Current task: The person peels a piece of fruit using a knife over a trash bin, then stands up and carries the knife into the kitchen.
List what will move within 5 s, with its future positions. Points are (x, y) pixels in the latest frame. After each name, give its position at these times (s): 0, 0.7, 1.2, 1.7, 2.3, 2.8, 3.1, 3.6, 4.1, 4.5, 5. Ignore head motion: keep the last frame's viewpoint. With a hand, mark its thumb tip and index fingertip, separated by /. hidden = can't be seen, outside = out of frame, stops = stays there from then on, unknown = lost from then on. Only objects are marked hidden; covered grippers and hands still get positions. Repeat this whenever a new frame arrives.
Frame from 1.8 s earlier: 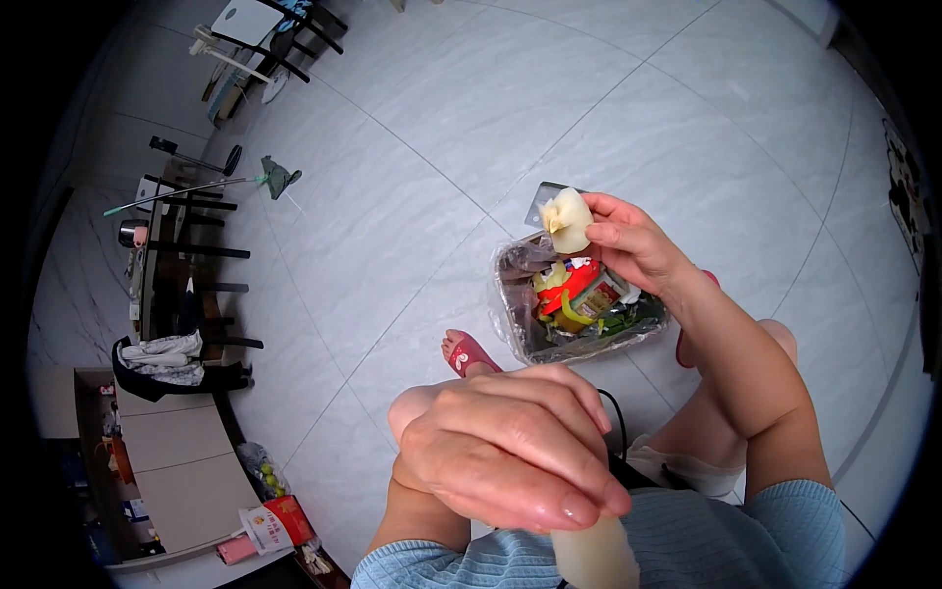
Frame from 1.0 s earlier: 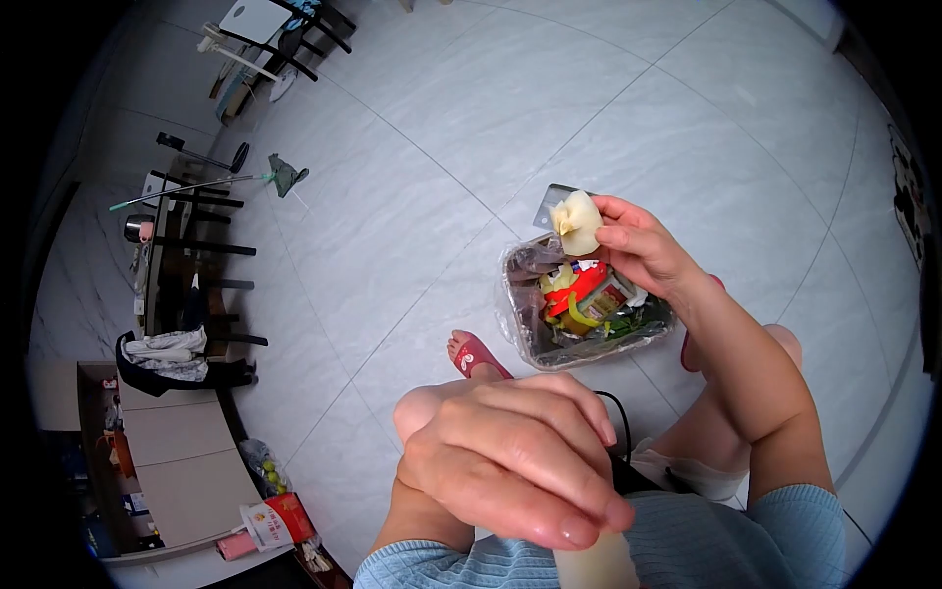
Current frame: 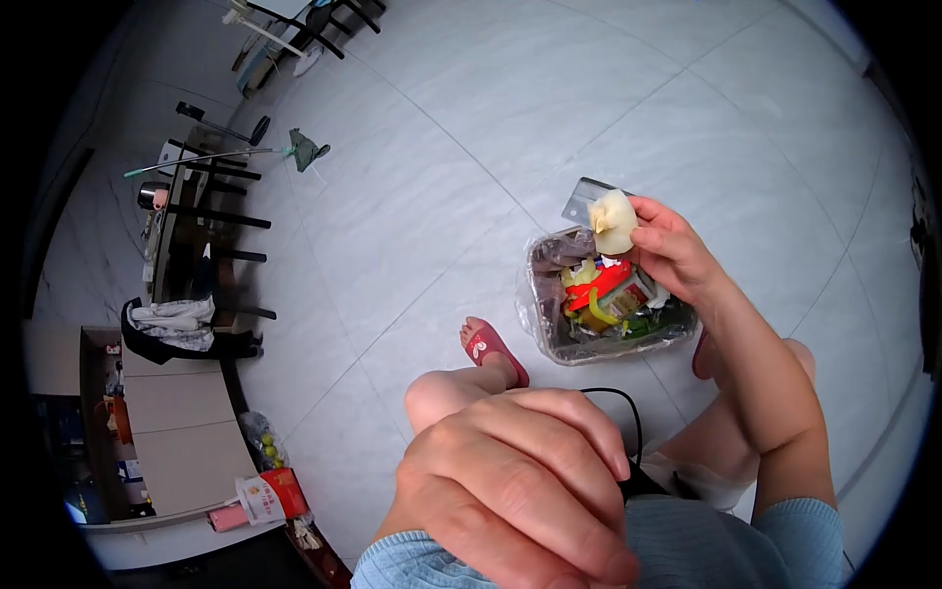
steel cleaver with black handle: (581, 200) (581, 200) (581, 200) (581, 200) (581, 200) (581, 200) (581, 200) (581, 200) (581, 200) (581, 200) (623, 218)
partly peeled green pear: (614, 222) (611, 222) (611, 221) (608, 223) (604, 228) (602, 234) (600, 237) (597, 246) (595, 242) (595, 243) (558, 237)
peeled white pear slice: (601, 586) outside outside hidden hidden hidden hidden hidden hidden hidden hidden
left hand: (556, 585)/(564, 585) outside outside/(489, 585) (516, 313)/(508, 259) (578, 241)/(573, 215) (593, 265)/(579, 222) (591, 263)/(584, 220) (590, 270)/(582, 226) (592, 269)/(581, 221) (586, 262)/(577, 226) (548, 234)/(548, 221)
right hand: (637, 231)/(606, 205) (634, 229)/(606, 204) (633, 230)/(604, 205) (631, 233)/(602, 207) (626, 241)/(599, 212) (625, 246)/(600, 215) (623, 253)/(597, 216) (625, 266)/(590, 215) (629, 245)/(592, 215) (623, 244)/(591, 217) (655, 248)/(659, 221)

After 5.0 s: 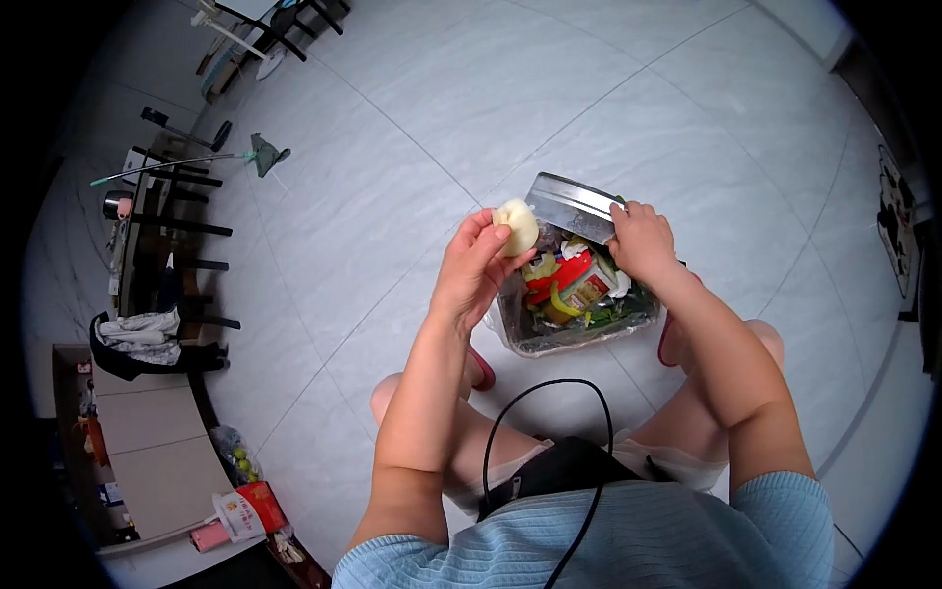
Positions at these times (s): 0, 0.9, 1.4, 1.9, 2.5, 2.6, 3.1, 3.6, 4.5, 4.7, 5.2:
steel cleaver with black handle: (580, 208) (574, 144) (510, 260) (502, 254) (500, 247) (498, 252) (490, 184) (541, 165) (625, 125) (602, 148) (574, 164)
partly peeled green pear: (515, 227) (505, 218) (514, 204) (527, 207) (534, 210) (533, 209) (529, 214) (530, 225) (539, 221) (552, 220) (568, 239)
left hand: (505, 224)/(505, 212) (513, 233)/(490, 204) (517, 224)/(498, 196) (544, 238)/(512, 198) (542, 234)/(514, 205) (541, 233)/(514, 204) (536, 237)/(519, 194) (541, 243)/(526, 201) (540, 235)/(528, 201) (549, 238)/(539, 196) (562, 254)/(565, 210)
right hand: (613, 237)/(616, 210) (599, 209)/(607, 183) (582, 270)/(566, 226) (572, 277)/(559, 228) (576, 274)/(562, 225) (577, 272)/(562, 224) (575, 258)/(563, 225) (576, 247)/(570, 241) (609, 195)/(599, 224) (596, 198)/(584, 212) (592, 199)/(561, 230)

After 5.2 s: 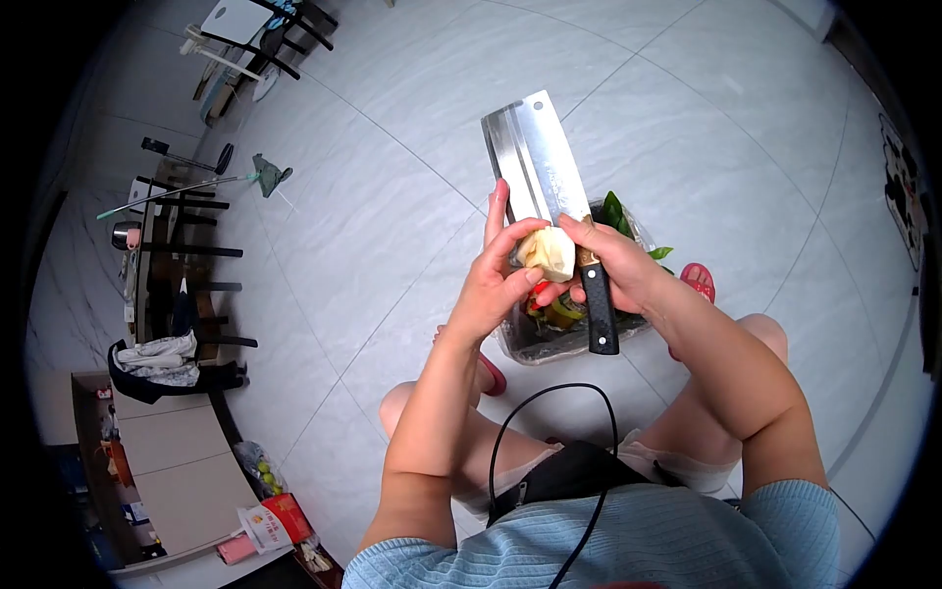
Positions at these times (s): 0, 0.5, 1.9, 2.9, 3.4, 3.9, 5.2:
steel cleaver with black handle: (545, 177) (581, 158) (565, 159) (560, 166) (548, 164) (541, 167) (550, 168)
partly peeled green pear: (546, 253) (554, 228) (551, 231) (545, 241) (532, 252) (498, 232) (522, 233)
left hand: (541, 270)/(542, 224) (537, 259)/(529, 240) (540, 429)/(530, 421) (525, 255)/(516, 222) (519, 256)/(519, 224) (475, 224)/(497, 218) (502, 228)/(521, 215)
right hand: (567, 211)/(540, 244) (572, 207)/(557, 217) (567, 208)/(546, 218) (557, 222)/(545, 228) (558, 223)/(550, 234) (573, 237)/(558, 250) (568, 234)/(557, 243)

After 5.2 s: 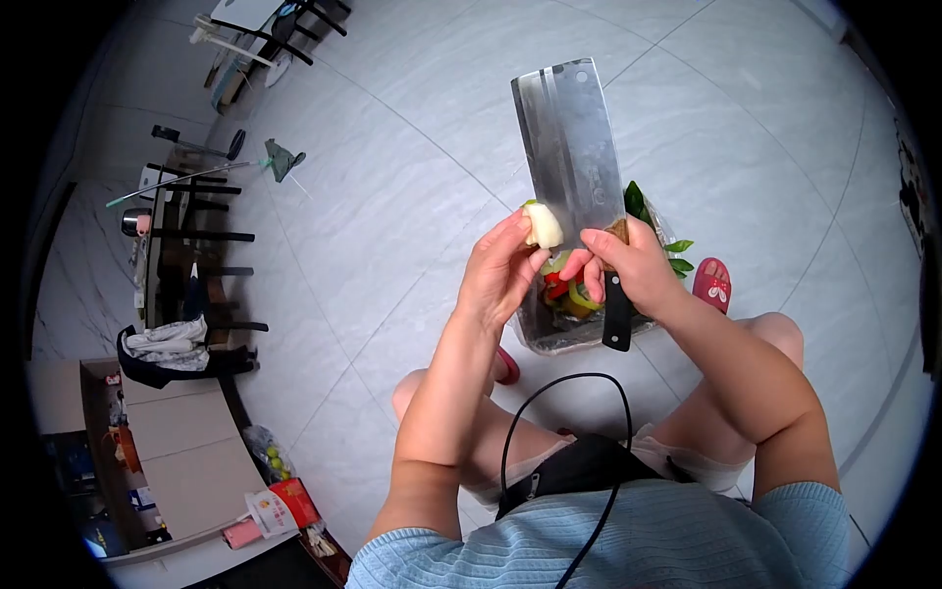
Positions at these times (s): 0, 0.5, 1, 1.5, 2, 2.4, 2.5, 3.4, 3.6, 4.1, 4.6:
steel cleaver with black handle: (573, 159) (561, 158) (558, 159) (598, 135) (574, 174) (576, 174) (586, 171) stops
partly peeled green pear: (542, 225) (543, 227) (546, 230) (526, 224) (555, 247) (557, 246) (563, 241) (566, 238) stops
left hand: (521, 219)/(540, 207) (525, 220)/(539, 204) (528, 219)/(534, 206) (505, 210)/(531, 204) (545, 226)/(556, 225) (540, 224)/(540, 216) (554, 248)/(539, 225) (561, 254)/(546, 229) (562, 254)/(548, 229) (563, 257)/(558, 232) (554, 243)/(556, 220)
right hand: (590, 228)/(579, 237) (582, 228)/(575, 242) (581, 234)/(571, 233) (603, 190)/(595, 192) (574, 225)/(570, 226) (573, 230)/(573, 222) (580, 223)/(580, 214) (586, 222)/(585, 213) stops

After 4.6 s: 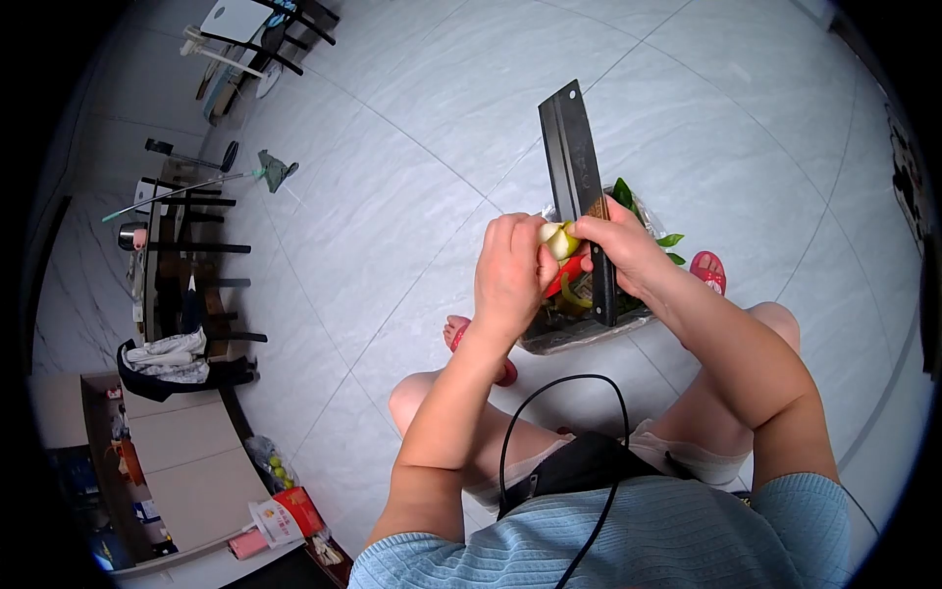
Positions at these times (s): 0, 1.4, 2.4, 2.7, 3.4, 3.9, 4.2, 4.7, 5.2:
steel cleaver with black handle: (573, 168) (567, 173) (588, 143) (583, 147) (587, 144) (589, 142) (587, 141) (583, 142) (578, 145)
partly peeled green pear: (559, 240) (565, 254) (573, 214) (569, 214) (570, 214) (575, 214) (574, 215) (568, 217) (567, 219)
pear wedge with green tip: hidden (538, 248) outside (557, 531) (533, 367) (513, 563) outside outside outside
left hand: (541, 246)/(541, 223) (533, 249)/(539, 236) (519, 569)/(528, 551) outside (484, 420)/(492, 332) (454, 575)/(504, 515) outside/(460, 564) outside outside
right hand: (573, 224)/(573, 217) (572, 225)/(572, 216) (590, 189)/(590, 181) (586, 190)/(585, 183) (589, 189)/(591, 182) (591, 190)/(592, 182) (591, 190)/(591, 182) (586, 191)/(585, 184) (583, 191)/(582, 183)

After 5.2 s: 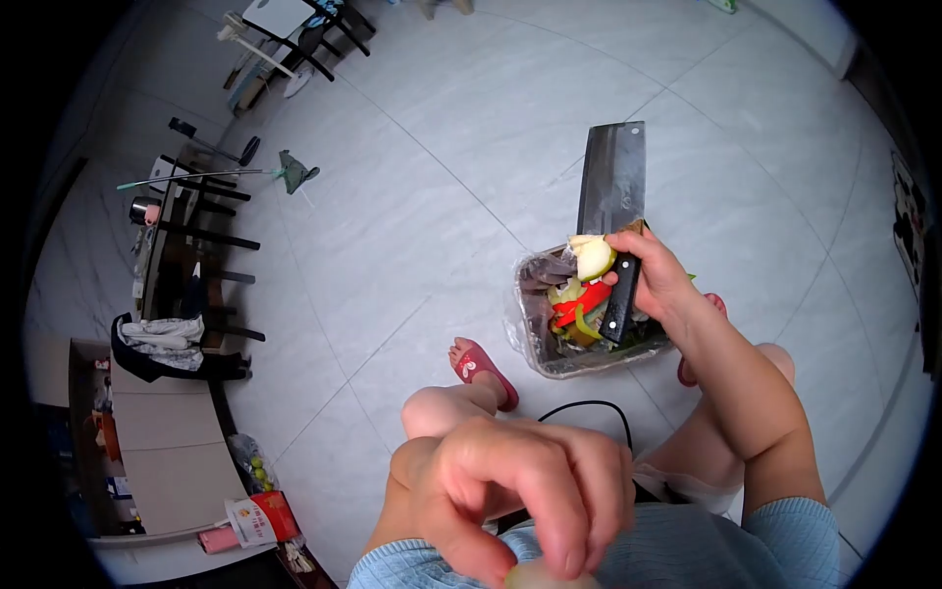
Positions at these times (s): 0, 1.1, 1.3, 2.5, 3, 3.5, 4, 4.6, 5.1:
pear wedge with green tip: (548, 577) (624, 331) (630, 337) (607, 537) (602, 533) (602, 538) (598, 533) (597, 541) (586, 523)
left hand: outside/(539, 575) (571, 324)/(587, 301) (582, 331)/(602, 299) (554, 532)/(606, 512) (556, 502)/(586, 492) (551, 523)/(580, 506) (541, 520)/(561, 493) (569, 544)/(558, 533) (570, 525)/(545, 513)

